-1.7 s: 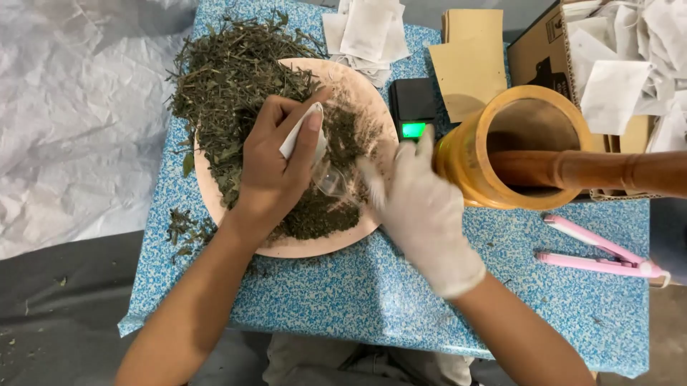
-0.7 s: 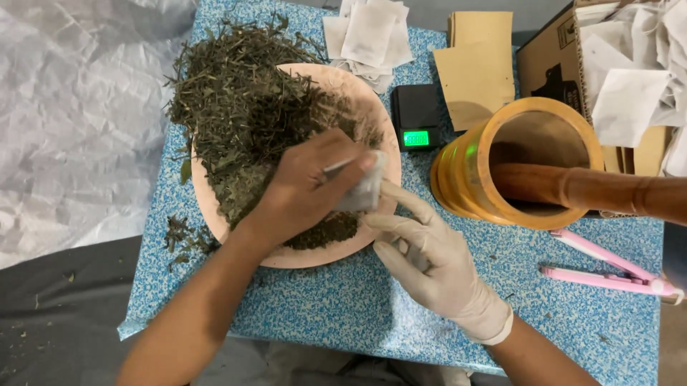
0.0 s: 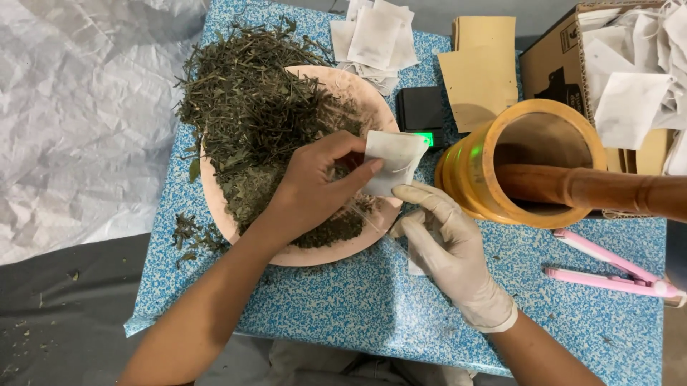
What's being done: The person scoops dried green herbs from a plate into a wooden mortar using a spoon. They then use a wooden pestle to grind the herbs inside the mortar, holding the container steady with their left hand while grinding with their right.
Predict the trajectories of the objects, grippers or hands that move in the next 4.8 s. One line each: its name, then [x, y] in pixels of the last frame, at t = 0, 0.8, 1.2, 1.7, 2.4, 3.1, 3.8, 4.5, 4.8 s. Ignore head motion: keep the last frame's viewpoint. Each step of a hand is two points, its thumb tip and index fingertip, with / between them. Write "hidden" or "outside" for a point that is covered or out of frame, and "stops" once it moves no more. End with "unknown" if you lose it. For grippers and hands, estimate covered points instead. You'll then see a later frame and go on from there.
white tea bag pouch: [393, 163] [375, 134] [424, 96] [424, 102] [424, 102] [423, 98] [652, 21] [671, 55] [671, 55]
left hand: [378, 159]/[381, 157] [361, 138]/[366, 144] [416, 100]/[381, 110] [381, 123]/[379, 96] [374, 129]/[374, 109] [419, 99]/[399, 91] [646, 4]/[613, 12] [644, 20]/[636, 21] [528, 25]/[537, 5]
right hand: [409, 222]/[403, 192] [399, 230]/[392, 209] [391, 246]/[384, 230] [388, 247]/[382, 231] [386, 250]/[379, 234] [390, 253]/[382, 237] outside outside outside

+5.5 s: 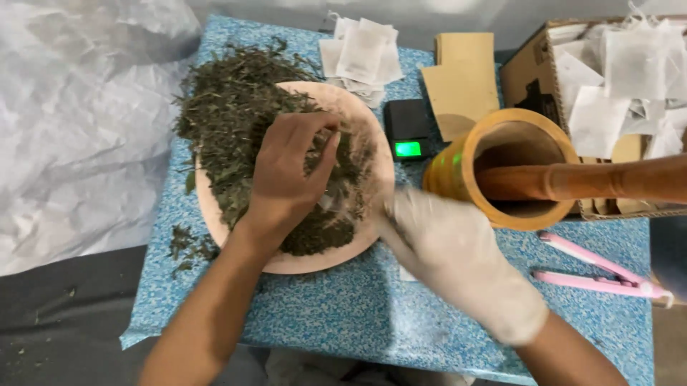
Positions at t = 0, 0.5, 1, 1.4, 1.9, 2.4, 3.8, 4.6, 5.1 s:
white tea bag pouch: [408, 271] [410, 256] [393, 237] [373, 175] [360, 173] [366, 169] [339, 178] [292, 139] [309, 162]
clear plastic spoon: [337, 206] [337, 206] [337, 206] [337, 206] [337, 206] [337, 206] [337, 206] [355, 154] [349, 171]
left hand: [335, 143]/[338, 123] [322, 130]/[323, 112] [347, 150]/[350, 137] [366, 169]/[367, 160] [360, 166]/[353, 162] [361, 175]/[342, 176] [361, 182]/[352, 169] [315, 135]/[298, 135] [317, 173]/[313, 162]
right hand: [374, 219]/[389, 218] [414, 248]/[420, 258] [391, 245]/[391, 234] [372, 174]/[385, 170] [378, 179]/[387, 151] [374, 173]/[363, 165] [351, 202]/[354, 185] [365, 155]/[371, 169] [375, 188]/[371, 180]

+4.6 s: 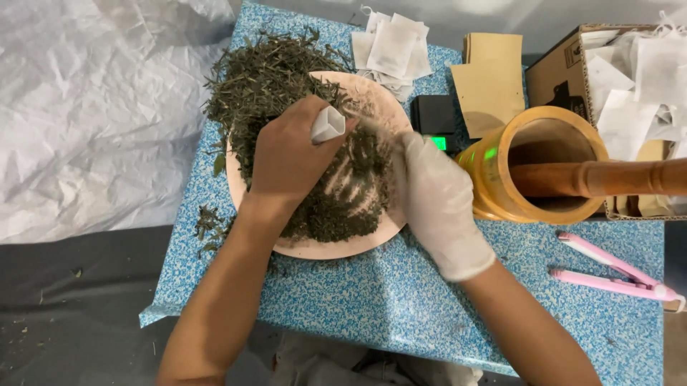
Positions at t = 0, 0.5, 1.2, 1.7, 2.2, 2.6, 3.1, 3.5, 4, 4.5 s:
white tea bag pouch: [328, 124] [340, 149] [359, 166] [359, 154] [356, 148] [369, 168] [368, 164] [360, 145] [341, 161] [334, 153]
clear plastic spoon: [384, 144] [374, 160] [385, 174] [376, 177] [394, 170] [394, 173] [394, 151] [393, 134] [388, 148] [382, 165]
left hand: [349, 122]/[331, 121] [346, 160]/[342, 150] [357, 174]/[359, 160] [359, 163]/[362, 152] [368, 159]/[366, 136] [375, 169]/[382, 150] [386, 167]/[382, 147] [379, 150]/[374, 119] [334, 178]/[344, 152] [338, 166]/[336, 146]
right hand: [395, 145]/[400, 159] [402, 178]/[399, 170] [410, 198]/[405, 178] [389, 190]/[385, 177] [432, 189]/[434, 162] [410, 171]/[427, 184] [433, 144]/[447, 165] [471, 136]/[470, 151] [416, 164]/[400, 151] [431, 180]/[406, 169]

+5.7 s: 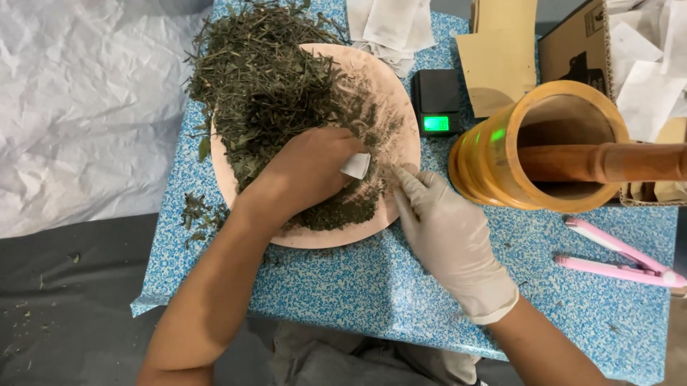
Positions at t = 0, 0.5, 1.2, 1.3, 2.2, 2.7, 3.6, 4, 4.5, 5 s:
white tea bag pouch: [356, 165] [344, 137] [372, 162] [373, 161] [317, 99] [363, 134] [452, 70] [443, 75] stops
clear plastic spoon: [383, 167] [386, 167] [399, 163] [402, 161] [396, 122] [388, 177] stops
left hand: [346, 177]/[360, 154] [350, 148]/[356, 125] [374, 180]/[389, 144] [379, 175]/[393, 141] [359, 103]/[358, 98] [383, 128]/[398, 93] [438, 71]/[400, 80] [439, 69]/[428, 22] [401, 137]/[399, 119] [400, 136]/[400, 124]
right hand: [400, 189]/[395, 173] [418, 199]/[419, 172] [451, 146]/[481, 196] [523, 164]/[510, 187] [476, 135]/[485, 169] [369, 199]/[411, 133] [420, 205]/[427, 184] [416, 208]/[421, 185] [430, 198]/[425, 184] [422, 203]/[422, 184]

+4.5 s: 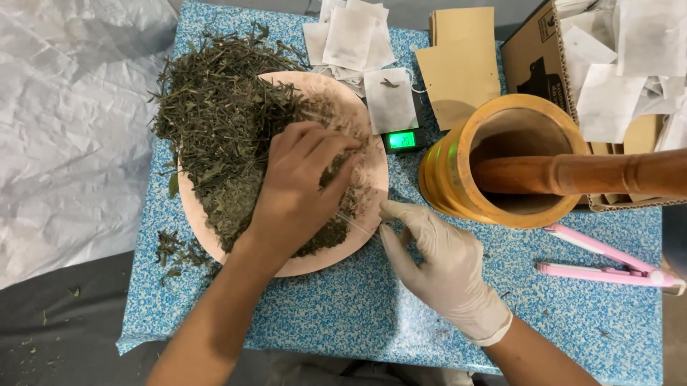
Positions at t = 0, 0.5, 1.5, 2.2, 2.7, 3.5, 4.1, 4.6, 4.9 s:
white tea bag pouch: [390, 100] [390, 100] [391, 96] [360, 93] [357, 168] [482, 293] outside outside outside
left hand: [358, 164]/[353, 146] [357, 162]/[356, 150] [384, 92]/[367, 57] [354, 104]/[356, 88] [344, 158]/[351, 156] [414, 260]/[420, 273] [603, 58]/[610, 41] outside outside
right hand: [390, 223]/[383, 210] [383, 228]/[380, 210] [383, 236]/[382, 218] [385, 241]/[382, 220] [365, 207]/[363, 159] [410, 286]/[442, 232] outside outside outside

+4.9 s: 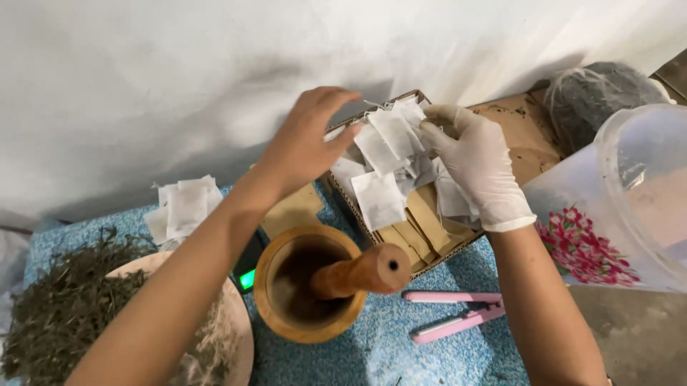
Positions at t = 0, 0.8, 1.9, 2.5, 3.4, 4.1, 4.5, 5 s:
left hand: [357, 132]/[360, 100] [70, 323]/[59, 291] outside/[16, 369] outside/[30, 362] [44, 384]/[27, 361] [49, 381]/[36, 357] [47, 382]/[36, 356] [54, 378]/[39, 355]
right hand: [419, 127]/[424, 116] [302, 385]/[296, 363] outside outside [197, 376]/[184, 373] outside outside outside

